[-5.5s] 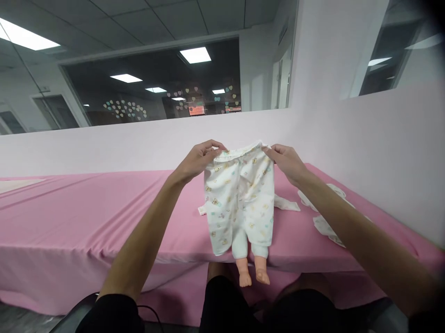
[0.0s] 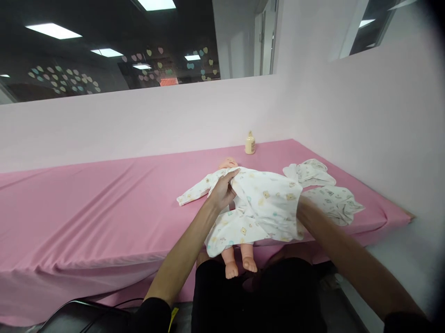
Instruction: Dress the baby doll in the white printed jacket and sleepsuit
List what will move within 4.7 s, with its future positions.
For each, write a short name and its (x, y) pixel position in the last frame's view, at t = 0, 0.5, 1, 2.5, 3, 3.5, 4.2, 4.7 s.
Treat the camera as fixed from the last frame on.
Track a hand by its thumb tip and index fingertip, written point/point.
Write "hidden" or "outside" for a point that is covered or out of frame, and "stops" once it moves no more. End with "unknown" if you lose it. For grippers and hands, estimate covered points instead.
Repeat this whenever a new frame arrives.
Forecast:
white printed baby pants: (256, 207) (257, 208) (255, 210) (209, 309) (216, 308) (212, 317) (226, 292) (219, 282)
left hand: (241, 172)/(242, 173) (256, 189)/(262, 187) (251, 186)/(254, 180) (198, 268)/(202, 254) (211, 289)/(213, 273) (204, 295)/(205, 271) (211, 256)/(214, 239) (210, 250)/(212, 233)

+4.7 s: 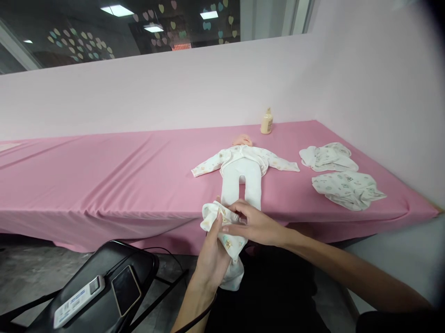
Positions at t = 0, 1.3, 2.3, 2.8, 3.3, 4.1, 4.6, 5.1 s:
white printed baby pants: (228, 237) (227, 207) (230, 200) (228, 198) (222, 196) (216, 189) (217, 188) (223, 192)
left hand: (221, 212)/(223, 200) (232, 216)/(229, 215) (219, 216)/(213, 208) (227, 219)/(216, 208) (209, 211)/(201, 203) (228, 207)/(222, 208) (223, 194)/(221, 205) (216, 192)/(216, 197)
right hand: (224, 228)/(228, 221) (237, 204)/(237, 199) (240, 187)/(236, 185) (225, 179)/(228, 178) (235, 188)/(238, 187) (208, 169)/(211, 170) (211, 167)/(215, 169) (217, 166)/(221, 167)

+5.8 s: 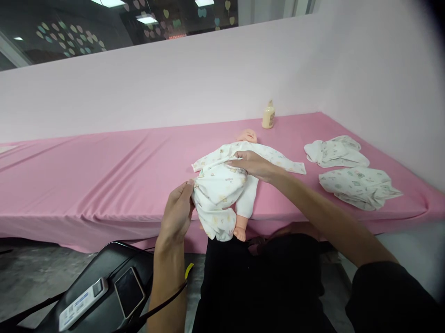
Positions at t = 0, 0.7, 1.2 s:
left hand: (195, 180)/(197, 194) (204, 195)/(203, 192) (211, 205)/(202, 201)

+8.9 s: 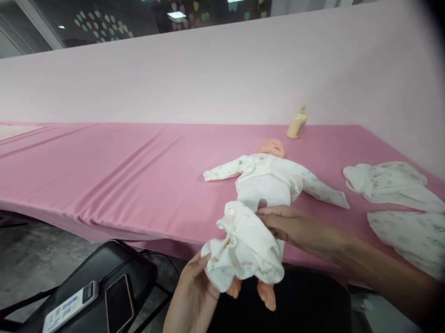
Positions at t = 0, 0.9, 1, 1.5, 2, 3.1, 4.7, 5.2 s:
white printed baby pants: (243, 247) (242, 245) (245, 249) (243, 257) (245, 276) (258, 287) (256, 252) (258, 245)
left hand: (212, 253)/(221, 239) (250, 243)/(252, 230) (248, 244)/(250, 234) (243, 255)/(242, 245) (252, 284)/(239, 252) (252, 306)/(251, 286) unknown
right hand: (261, 213)/(259, 232) (285, 276)/(270, 251) (298, 260)/(289, 241) (295, 263)/(279, 260) (278, 249)/(270, 230) (274, 257)/(272, 232) (279, 274)/(282, 269) (278, 267)/(282, 264)

